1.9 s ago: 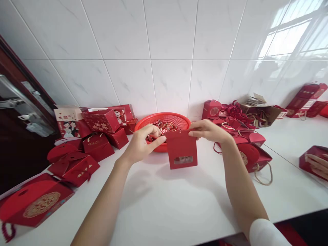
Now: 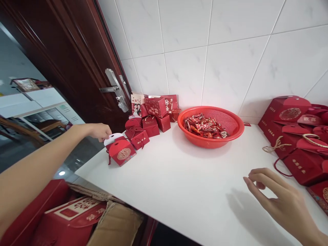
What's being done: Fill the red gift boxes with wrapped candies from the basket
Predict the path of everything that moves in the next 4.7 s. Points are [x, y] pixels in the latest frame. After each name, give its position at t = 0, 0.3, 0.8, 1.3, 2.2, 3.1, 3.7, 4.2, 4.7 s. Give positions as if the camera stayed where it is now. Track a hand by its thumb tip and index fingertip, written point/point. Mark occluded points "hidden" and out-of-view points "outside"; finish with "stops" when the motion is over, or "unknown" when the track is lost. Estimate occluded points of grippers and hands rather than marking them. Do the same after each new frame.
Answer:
red gift box with rope handles and white interior: [121, 150] [153, 160] [206, 158] [203, 162] [203, 163] [202, 168] [205, 162] stops
left hand: [115, 142]/[106, 141] [151, 144]/[141, 143] [205, 139]/[203, 140] [201, 145]/[205, 149] [208, 146]/[198, 152] [188, 172]/[194, 153] [203, 125]/[206, 124] [207, 134]/[209, 128] [213, 119]/[213, 118]
right hand: [247, 181]/[250, 185] [231, 178]/[228, 176] [215, 165]/[218, 174] [208, 174]/[205, 165] [212, 175]/[204, 170] [213, 176]/[217, 161] [226, 110]/[226, 111] [221, 113]/[220, 112] [217, 115]/[219, 116]

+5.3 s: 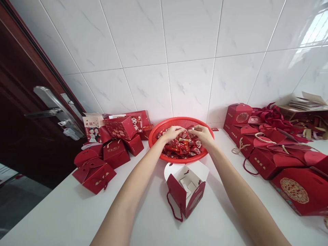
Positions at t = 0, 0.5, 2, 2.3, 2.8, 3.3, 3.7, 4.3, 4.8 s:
handful of red wrapped candies: [192, 131] [192, 130] [199, 129] stops
left hand: [187, 129]/[184, 134] [191, 118]/[192, 123] [180, 144]/[185, 141] [181, 145]/[182, 142] [183, 133]/[182, 136] [185, 144]/[188, 142] [185, 153]/[190, 144] [187, 153]/[185, 147] [187, 150]/[184, 146]
right hand: [186, 130]/[192, 131] [185, 136]/[189, 131] [198, 121]/[201, 122] [198, 123]/[200, 123] [197, 124]/[200, 123] [197, 124]/[200, 124] [197, 124]/[200, 124] [197, 121]/[200, 123] [200, 120]/[200, 122]

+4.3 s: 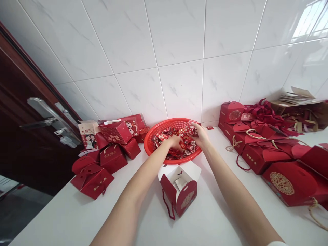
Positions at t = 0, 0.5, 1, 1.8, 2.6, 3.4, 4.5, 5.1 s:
left hand: [182, 153]/[181, 148] [182, 151]/[180, 147] [183, 150]/[182, 146] [183, 150]/[183, 146] [182, 150]/[180, 147] [177, 137]/[181, 133] [186, 155]/[191, 146] [181, 138]/[184, 136]

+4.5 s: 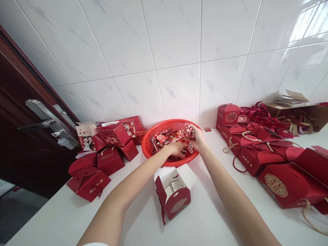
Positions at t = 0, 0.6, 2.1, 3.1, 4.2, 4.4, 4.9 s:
left hand: [183, 157]/[188, 148] [179, 140]/[182, 138] [180, 134]/[180, 125] [177, 135]/[178, 134] [162, 154]/[165, 152] [164, 162]/[167, 156] [169, 157]/[172, 155]
right hand: [188, 124]/[188, 125] [188, 125]/[189, 127] [184, 128]/[188, 127] stops

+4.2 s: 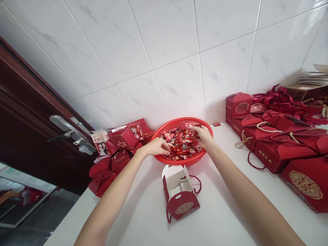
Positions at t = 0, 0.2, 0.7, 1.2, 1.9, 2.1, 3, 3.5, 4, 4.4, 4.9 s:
handful of red wrapped candies: [192, 132] [192, 132] [192, 132] [193, 132] [192, 132] [191, 133] [189, 134] [188, 135] [186, 135] [186, 136] [189, 134]
left hand: [169, 154]/[172, 152] [172, 162]/[175, 155] [177, 156]/[180, 154] [182, 161]/[186, 158] [174, 155]/[181, 151] [178, 148]/[182, 143] [176, 141]/[176, 137] [174, 140]/[177, 137] [174, 135]/[175, 133] [177, 130]/[176, 127] [176, 135]/[174, 137]
right hand: [188, 127]/[192, 126] [188, 127]/[192, 127] [188, 128]/[192, 127] [189, 127]/[192, 127] [188, 128]/[192, 127] [186, 128]/[191, 127] [184, 129]/[189, 129] [183, 131]/[189, 131] [182, 134]/[185, 132] [181, 133]/[185, 132] [186, 128]/[191, 127]

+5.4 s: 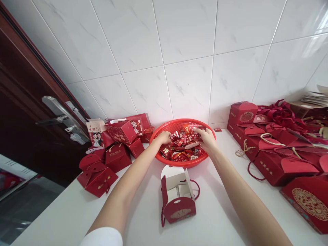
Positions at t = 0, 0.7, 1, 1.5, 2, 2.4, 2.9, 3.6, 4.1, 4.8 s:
left hand: [170, 142]/[172, 139] [175, 153]/[174, 150] [172, 149]/[172, 148] [173, 136]/[175, 136] [172, 130]/[174, 129] [170, 132]/[175, 126] [171, 132]/[174, 132] [174, 138]/[175, 141] [184, 145]/[184, 136] [177, 136]/[180, 133]

